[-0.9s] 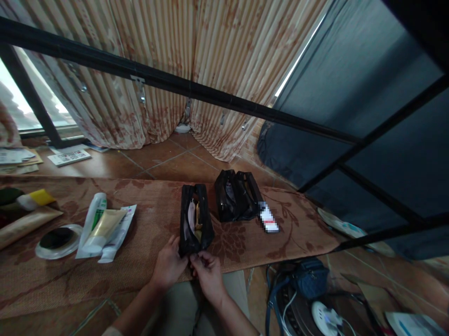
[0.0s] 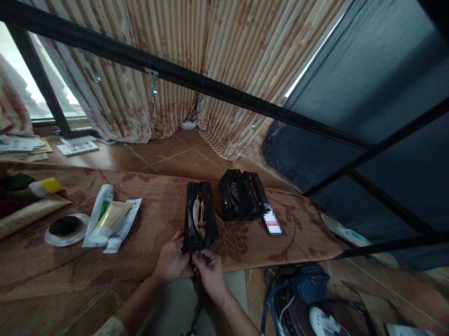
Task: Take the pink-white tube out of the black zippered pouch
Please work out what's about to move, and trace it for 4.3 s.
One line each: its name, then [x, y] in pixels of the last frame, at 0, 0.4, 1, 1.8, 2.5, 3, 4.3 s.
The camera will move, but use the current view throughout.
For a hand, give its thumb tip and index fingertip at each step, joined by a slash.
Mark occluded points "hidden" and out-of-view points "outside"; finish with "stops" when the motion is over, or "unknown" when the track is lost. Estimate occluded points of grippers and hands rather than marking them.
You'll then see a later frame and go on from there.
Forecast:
right hand: [193, 254]/[193, 263] [192, 255]/[195, 265] [193, 256]/[194, 266] [194, 255]/[192, 264] [195, 257]/[191, 266] [197, 257]/[192, 265] [213, 226]/[209, 232]

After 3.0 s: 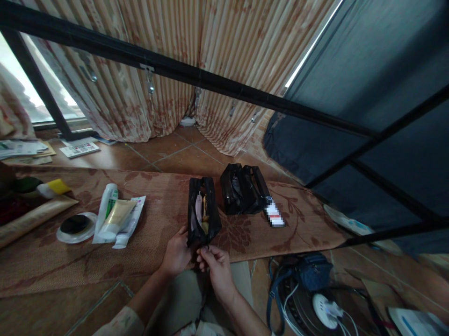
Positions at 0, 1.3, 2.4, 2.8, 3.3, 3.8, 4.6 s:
pink-white tube: [199, 210] [199, 210] [199, 210] [196, 221] [198, 216] [198, 210] [191, 211]
left hand: [196, 242]/[197, 244] [196, 239]/[198, 239] [204, 205]/[209, 200] [207, 203]/[203, 200] [202, 210]/[201, 192] [202, 207]/[203, 193] [201, 198]/[195, 197]
right hand: [202, 248]/[197, 256] [216, 219]/[212, 225] [212, 220]/[208, 216] [213, 219]/[209, 218] stops

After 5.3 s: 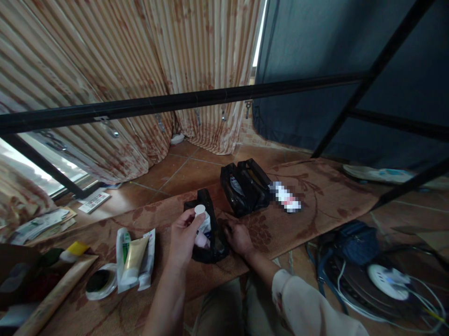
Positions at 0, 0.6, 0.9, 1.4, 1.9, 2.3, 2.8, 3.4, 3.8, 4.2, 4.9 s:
left hand: [205, 215]/[203, 213] [212, 226]/[210, 214] [208, 222]/[207, 215] [212, 224]/[208, 210] [215, 229]/[210, 207] [215, 226]/[210, 207] [213, 231]/[207, 206] [212, 243]/[207, 206] [210, 242]/[206, 205] [210, 239]/[204, 206] [209, 238]/[203, 204]
right hand: [225, 228]/[223, 230] [226, 228]/[222, 228] [225, 228]/[223, 229] [225, 228]/[223, 229] [226, 228]/[222, 229] [226, 229]/[221, 228] [225, 229]/[217, 224] [223, 230]/[217, 222] [224, 229]/[217, 221] [226, 228]/[220, 226] [224, 230]/[218, 218]

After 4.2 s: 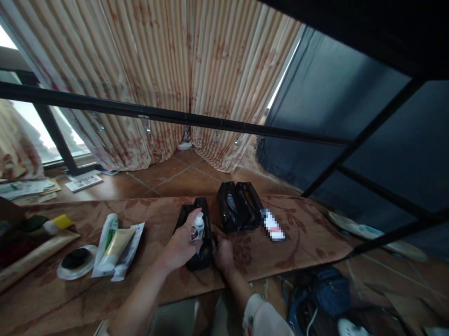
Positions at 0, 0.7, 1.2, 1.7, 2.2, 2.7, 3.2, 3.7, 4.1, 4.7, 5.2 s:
small white tube with blue print: [199, 223] [200, 222] [201, 222] [201, 222] [201, 220] [201, 220] [200, 220] [197, 218] [196, 218] [192, 216] [196, 217]
left hand: [199, 243]/[202, 211] [198, 242]/[200, 210] [200, 242]/[203, 211] [200, 242]/[203, 210] [200, 242]/[203, 210] [199, 242]/[203, 211] [200, 242]/[203, 210] [199, 237]/[189, 207] [196, 235]/[189, 210] [197, 228]/[189, 209] [197, 233]/[193, 211]

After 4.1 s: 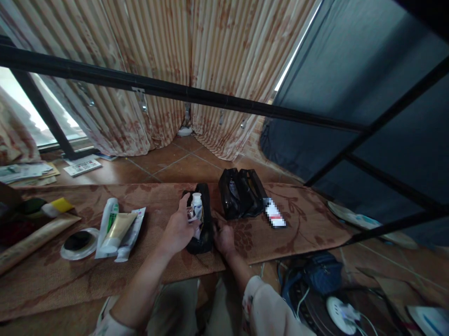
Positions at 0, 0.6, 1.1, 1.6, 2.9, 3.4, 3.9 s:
pink-white tube: [194, 220] [194, 219] [195, 217] [195, 218] [161, 244] [182, 240] [183, 249]
small white tube with blue print: [197, 203] [193, 202] [197, 203] [197, 203] [195, 202] [195, 202] [197, 191]
left hand: [198, 220]/[190, 195] [198, 214]/[189, 195] [199, 218]/[194, 197] [200, 219]/[194, 202] [155, 209]/[168, 212] [185, 226]/[181, 216] [198, 199]/[196, 196]

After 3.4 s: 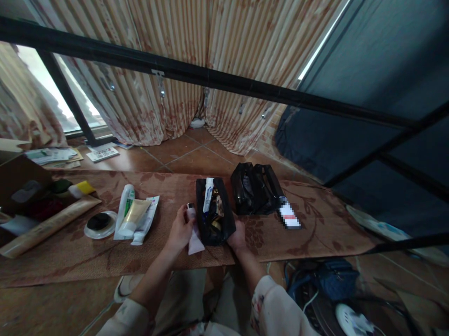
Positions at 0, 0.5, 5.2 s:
pink-white tube: [193, 231] [193, 239] [184, 231]
small white tube with blue print: [208, 194] [210, 182] hidden
left hand: [197, 217]/[193, 206] [211, 191]/[209, 188] [183, 222]/[192, 219]

